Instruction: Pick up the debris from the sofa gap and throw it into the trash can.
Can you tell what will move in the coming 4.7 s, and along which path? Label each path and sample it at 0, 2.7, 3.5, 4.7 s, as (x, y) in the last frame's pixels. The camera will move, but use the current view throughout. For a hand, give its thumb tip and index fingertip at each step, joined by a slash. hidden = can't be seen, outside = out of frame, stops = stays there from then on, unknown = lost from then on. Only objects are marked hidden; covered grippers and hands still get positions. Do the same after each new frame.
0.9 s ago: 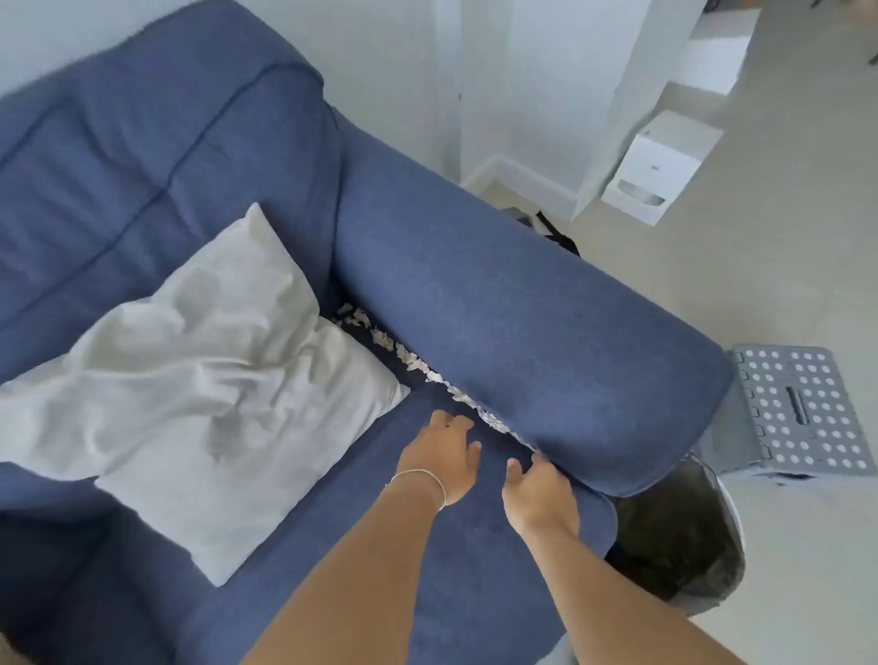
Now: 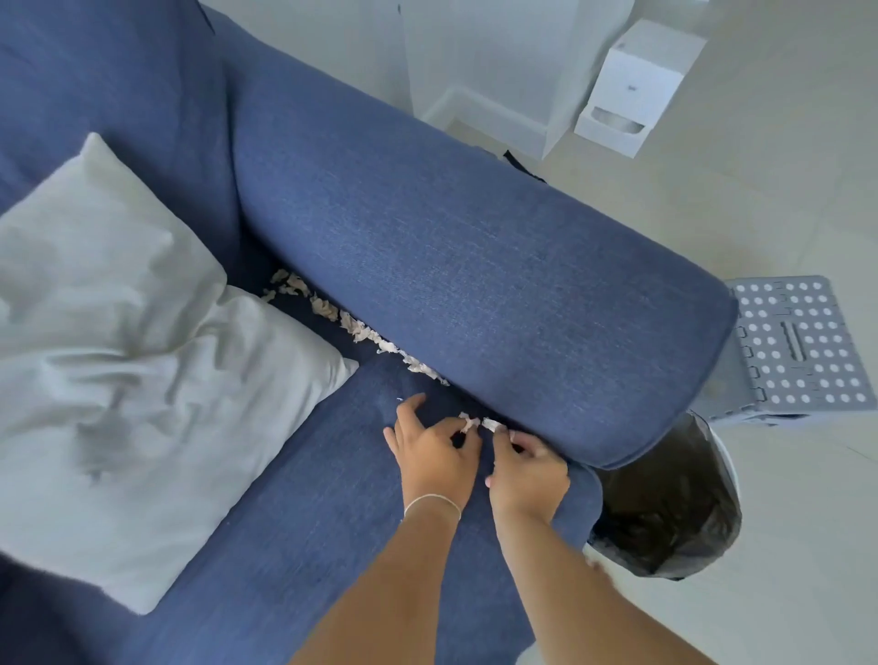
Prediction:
white paper scraps: (469, 422) (371, 338) (583, 513) hidden
white paper scraps: (492, 426) (411, 363) (672, 495) hidden
left hand: (470, 430)/(470, 433) (394, 358)/(390, 356) (583, 514)/(590, 509) (393, 498)/(400, 476)
right hand: (502, 427)/(494, 444) (423, 371)/(432, 381) (675, 504)/(677, 514) (488, 496)/(485, 479)

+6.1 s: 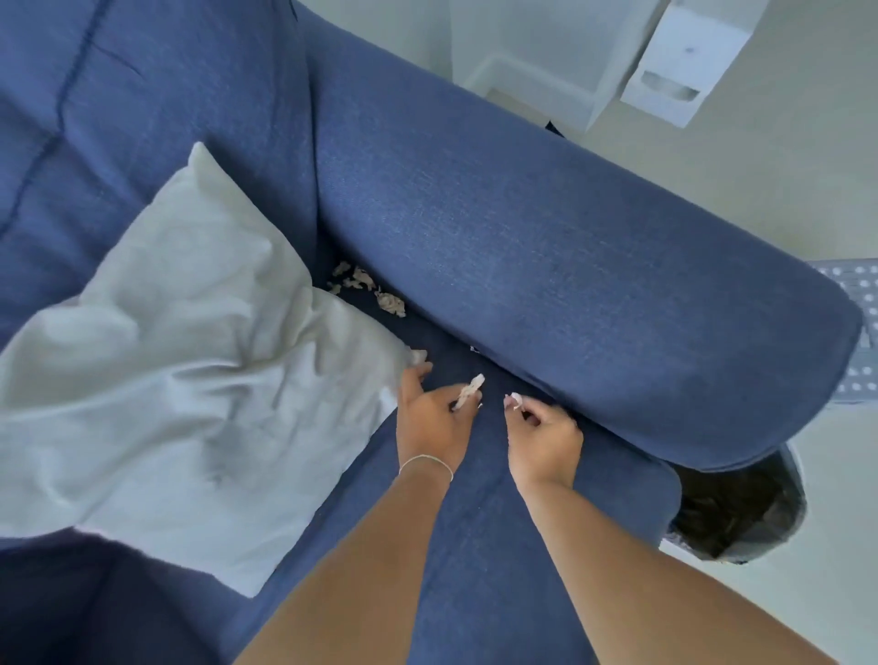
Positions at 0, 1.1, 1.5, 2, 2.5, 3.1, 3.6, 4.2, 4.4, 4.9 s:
white paper scraps: (469, 391) (791, 477) (766, 478) hidden hidden hidden hidden hidden hidden hidden
white paper scraps: (361, 278) (361, 278) (361, 278) (361, 278) (361, 278) (371, 285) (397, 310) (630, 492) (722, 519) (781, 493)
white paper scraps: (391, 303) (391, 303) (391, 303) (391, 303) (391, 303) (391, 302) (439, 349) (678, 484) (732, 477) (729, 459)
left hand: (474, 394)/(478, 399) (819, 499)/(748, 437) (737, 511)/(717, 470) (473, 430)/(469, 395) (364, 310)/(358, 299) (364, 290)/(358, 279) (394, 313)/(391, 316) (629, 494)/(619, 492) (722, 516)/(707, 505) (786, 489)/(768, 482)
right hand: (512, 400)/(507, 399) (858, 517)/(841, 534) (770, 506)/(744, 488) (553, 462)/(545, 446) (409, 337)/(411, 321) (386, 297)/(394, 305) (437, 352)/(438, 357) (692, 493)/(685, 499) (770, 492)/(759, 493) (848, 514)/(837, 533)

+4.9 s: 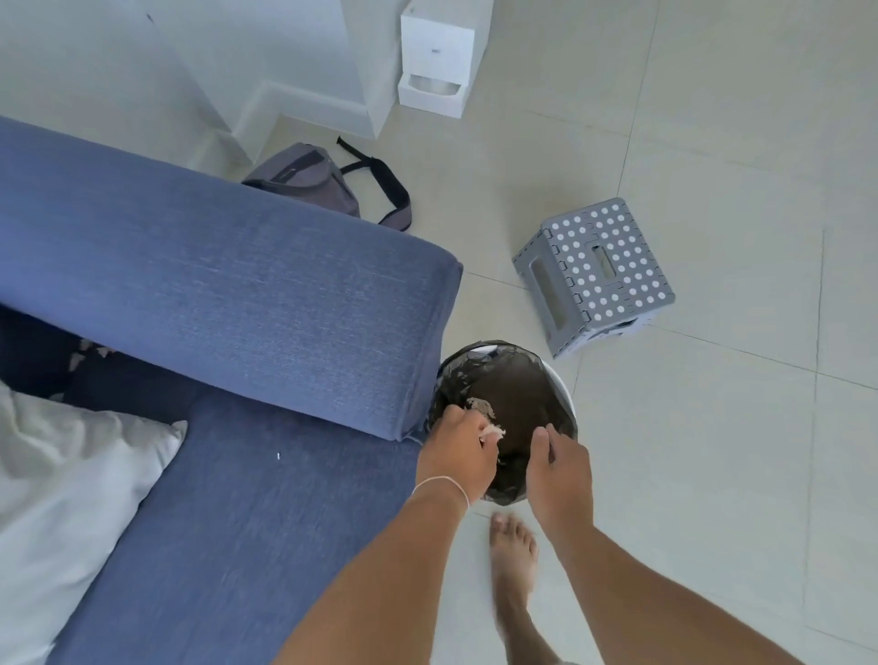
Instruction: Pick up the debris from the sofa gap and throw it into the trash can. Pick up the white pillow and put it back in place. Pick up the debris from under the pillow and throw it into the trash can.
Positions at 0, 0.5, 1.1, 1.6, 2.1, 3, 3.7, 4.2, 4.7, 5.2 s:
white pillow: (62, 494) (62, 494) (62, 494) (29, 499) (41, 533) (137, 558) stops
white paper scraps: hidden hidden hidden hidden hidden outside (11, 466) (43, 456) (406, 477) (485, 420)
white paper scraps: hidden hidden hidden hidden hidden (43, 422) (45, 427) (122, 427) (477, 436) hidden
left hand: (492, 429)/(486, 426) (432, 460)/(432, 469) (67, 453)/(84, 423) outside outside (4, 469)/outside (12, 456)/(24, 459) (55, 448)/(55, 461) (416, 478)/(405, 489) (486, 426)/(484, 426)
right hand: (541, 434)/(534, 453) (473, 463)/(479, 441) (190, 464)/(197, 438) outside outside (35, 439)/(60, 406) (41, 431)/(48, 423) (119, 436)/(129, 423) (478, 438)/(473, 456) (541, 464)/(536, 485)

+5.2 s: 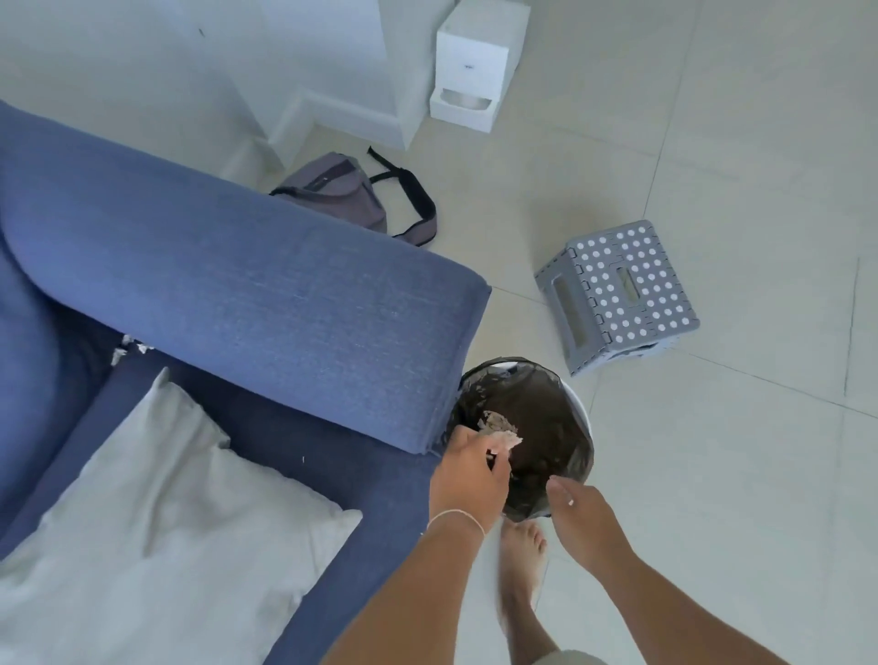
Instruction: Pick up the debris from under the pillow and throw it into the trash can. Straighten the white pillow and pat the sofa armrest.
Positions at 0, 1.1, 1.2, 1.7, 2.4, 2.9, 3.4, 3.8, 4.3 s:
white paper scraps: (122, 348) (122, 348) (122, 348) (119, 368) (114, 399) (185, 467) (480, 479) (528, 453) hidden
white paper scraps: (144, 347) (144, 347) (144, 347) (139, 356) (131, 370) (248, 409) (526, 444) hidden hidden
left hand: (505, 447)/(503, 446) (73, 485)/(79, 459) (78, 446)/(81, 425) (127, 373)/(127, 367) (105, 403)/(114, 405) (174, 476)/(188, 469) (488, 477)/(489, 488) (512, 447)/(497, 425) (316, 524)/(308, 495)
right hand: (557, 486)/(551, 506) (134, 444)/(149, 434) (126, 412)/(142, 405) (133, 348)/(148, 351) (128, 361)/(143, 363) (257, 443)/(248, 401) (525, 502)/(534, 439) (565, 501)/(559, 464) (361, 515)/(364, 481)

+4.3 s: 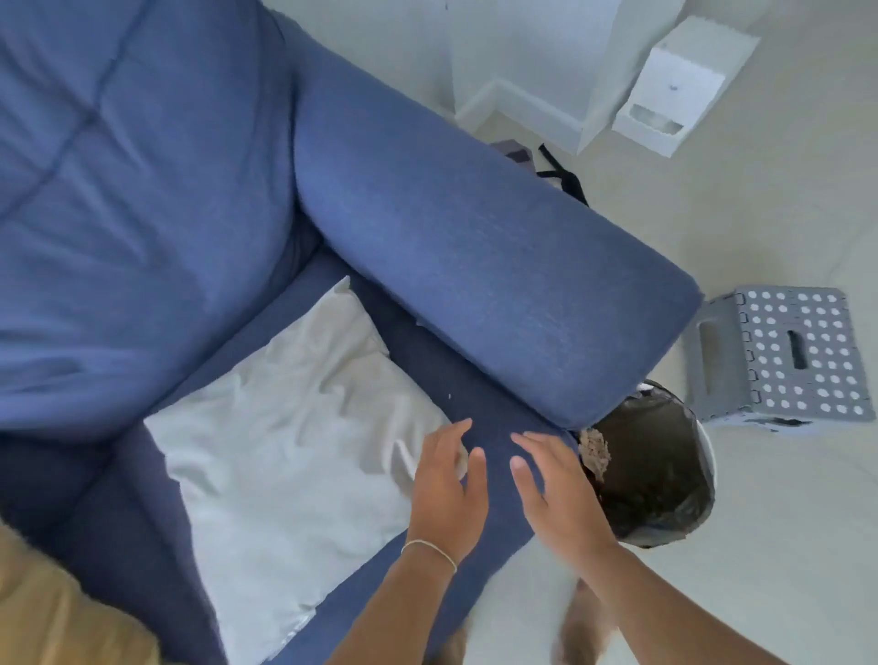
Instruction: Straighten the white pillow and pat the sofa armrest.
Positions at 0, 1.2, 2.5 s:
white pillow: (295, 459) (175, 322) (209, 251)
left hand: (480, 450)/(475, 423) (136, 351)/(42, 351) (526, 325)/(573, 190)
right hand: (515, 459)/(511, 434) (200, 295)/(223, 210) (532, 283)/(597, 218)

